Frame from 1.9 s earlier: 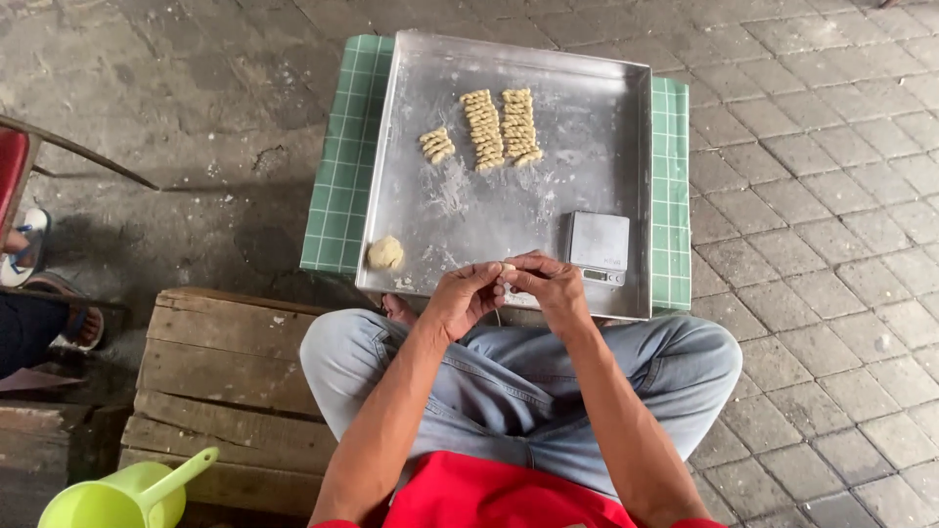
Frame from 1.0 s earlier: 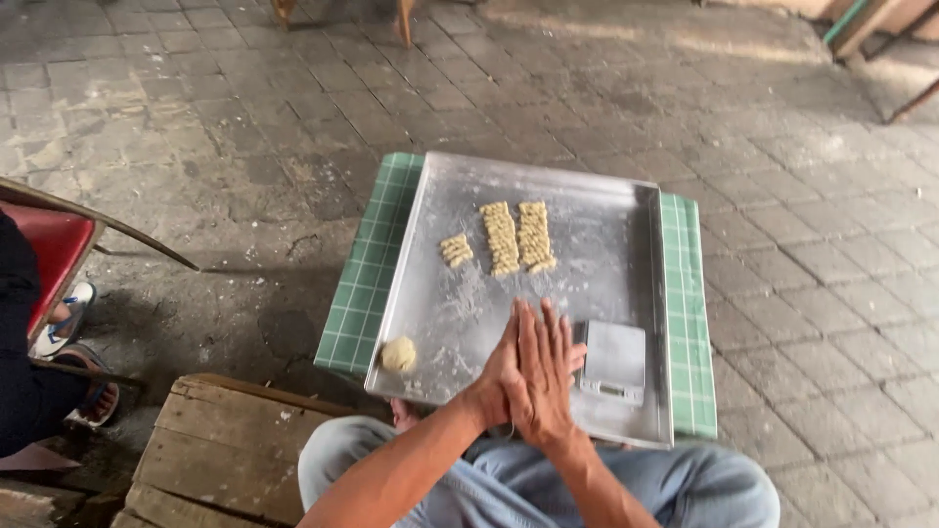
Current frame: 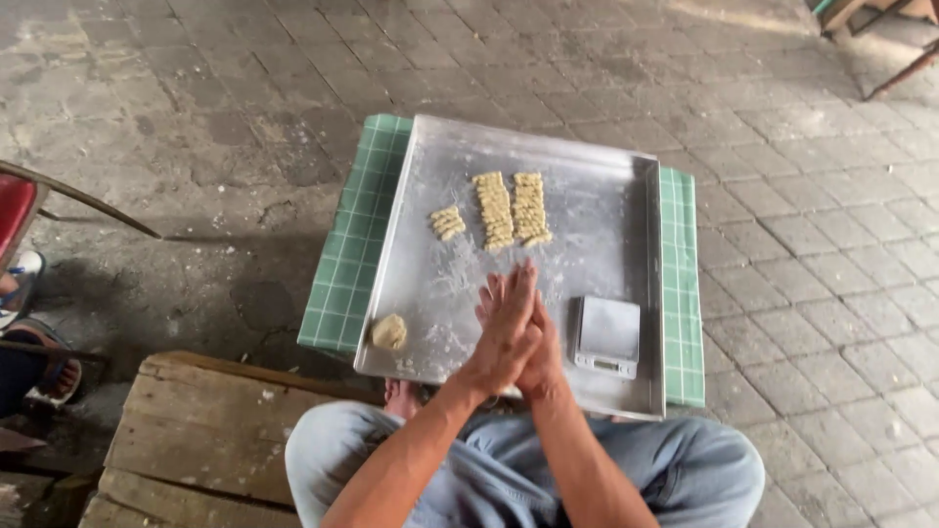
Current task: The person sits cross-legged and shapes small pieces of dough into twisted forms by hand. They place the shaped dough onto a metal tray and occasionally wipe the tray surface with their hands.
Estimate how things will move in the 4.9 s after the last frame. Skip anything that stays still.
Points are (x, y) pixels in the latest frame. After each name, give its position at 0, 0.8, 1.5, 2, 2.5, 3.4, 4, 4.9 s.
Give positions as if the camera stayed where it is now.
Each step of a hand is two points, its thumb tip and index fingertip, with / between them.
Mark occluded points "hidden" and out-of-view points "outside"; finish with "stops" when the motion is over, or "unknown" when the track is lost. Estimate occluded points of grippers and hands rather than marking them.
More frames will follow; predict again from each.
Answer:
left hand: (543, 329)/(535, 273) (512, 310)/(515, 293) (504, 292)/(511, 306) (503, 287)/(535, 291) (465, 271)/(456, 245) (478, 334)/(475, 329) (489, 264)/(443, 241) (529, 302)/(480, 271)
right hand: (541, 285)/(499, 269) (518, 306)/(516, 298) (504, 316)/(512, 296) (517, 311)/(511, 261) (512, 323)/(505, 298) (649, 315)/(688, 313) (652, 309)/(687, 306) (664, 311)/(689, 301)

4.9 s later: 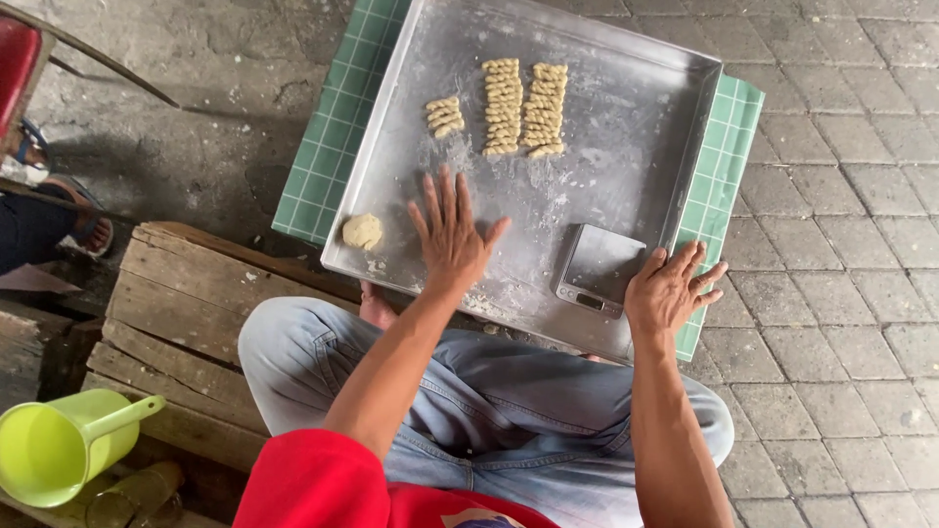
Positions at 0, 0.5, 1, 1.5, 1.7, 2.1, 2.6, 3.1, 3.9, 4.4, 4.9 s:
small piece of dough: hidden hidden hidden (437, 202) (433, 208) (452, 231) hidden hidden hidden hidden (438, 192)
left hand: (507, 219)/(460, 175) (474, 152)/(426, 112) (489, 196)/(439, 160) (425, 123)/(425, 109) (439, 169)/(430, 163) (469, 233)/(444, 197) (476, 139)/(426, 94) (501, 232)/(463, 174) (476, 163)/(427, 124) (517, 233)/(461, 183) (458, 138)/(405, 94)

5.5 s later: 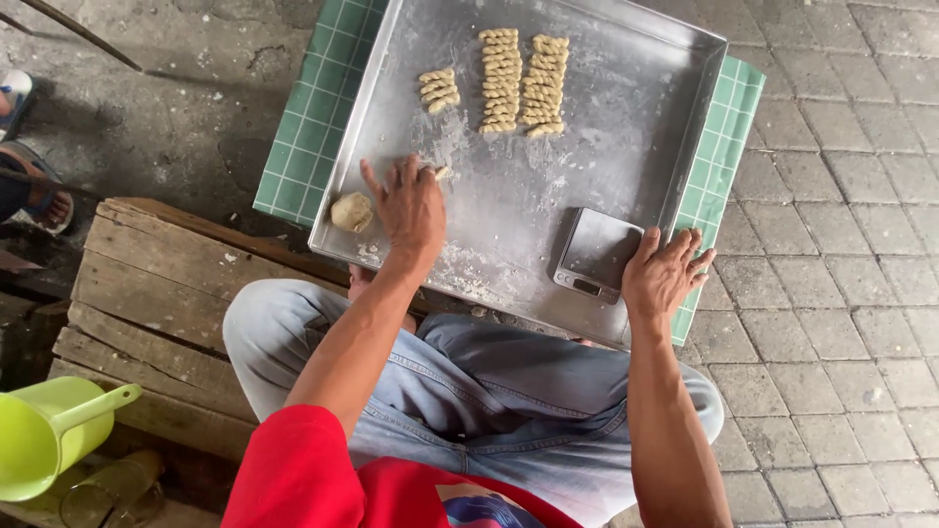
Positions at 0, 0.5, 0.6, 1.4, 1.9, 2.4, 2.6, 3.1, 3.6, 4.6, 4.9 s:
small piece of dough: (437, 175) hidden hidden hidden hidden (441, 196) (443, 200) (451, 192) (460, 197) (449, 215) (449, 215)
left hand: (433, 182)/(430, 179) (494, 201)/(470, 152) (492, 177)/(464, 128) (489, 149)/(454, 94) (458, 215)/(431, 165) (453, 240)/(431, 190) (450, 235)/(428, 190) (432, 196)/(435, 184) (461, 242)/(451, 190) (396, 240)/(383, 202) (317, 265)/(319, 247)
right hand: (655, 229)/(685, 232) (653, 230)/(684, 233) (652, 230)/(684, 233) (650, 230)/(685, 231) (450, 204)/(459, 158) (432, 232)/(450, 186) (443, 240)/(456, 199) (465, 189)/(468, 180) (451, 229)/(468, 187) (569, 385)/(573, 357) (638, 522)/(630, 498)

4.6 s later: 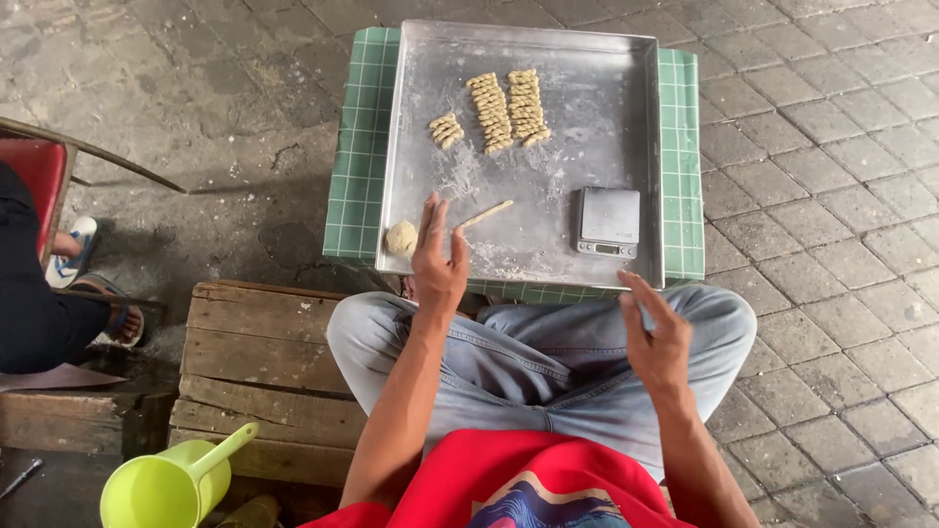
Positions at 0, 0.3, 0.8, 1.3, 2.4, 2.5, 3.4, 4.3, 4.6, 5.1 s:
small piece of dough: (484, 214) (484, 214) (484, 214) (487, 214) (550, 177) (550, 177) (541, 174) stops
left hand: (460, 228)/(446, 199) (409, 255)/(410, 240) (441, 249)/(440, 228) (476, 231)/(465, 204) (539, 178)/(543, 172) (541, 177)/(543, 170) (543, 166)/(538, 172) stops
right hand: (625, 298)/(621, 274) (707, 348)/(697, 335) outside (603, 169)/(597, 163) (551, 176)/(551, 180) (552, 175)/(554, 178) (549, 173)/(543, 175) (549, 173)/(548, 175) (547, 175)/(548, 176) (543, 178)/(547, 167)

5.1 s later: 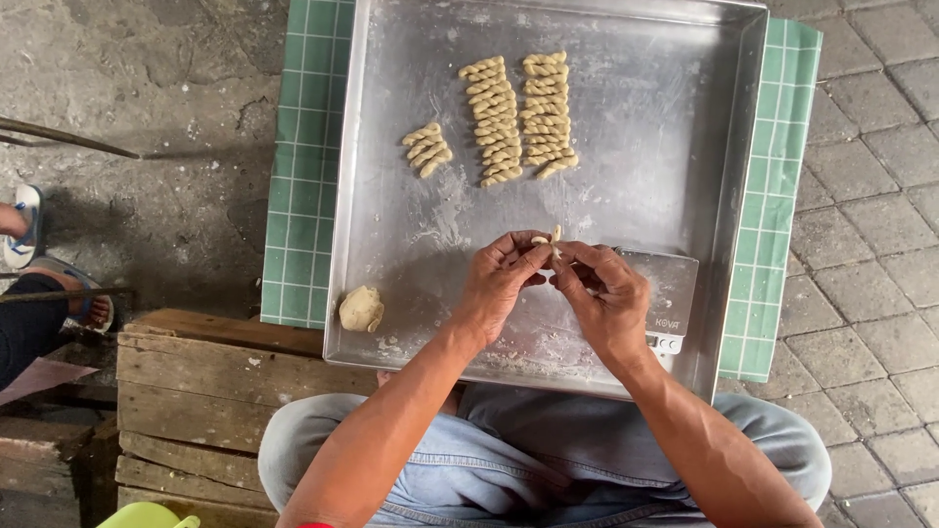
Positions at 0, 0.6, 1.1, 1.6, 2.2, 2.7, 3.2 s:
left hand: (551, 246)/(552, 238) (545, 246)/(545, 236) (546, 245)/(538, 233) (540, 243)/(538, 226) (540, 240)/(537, 232) stops

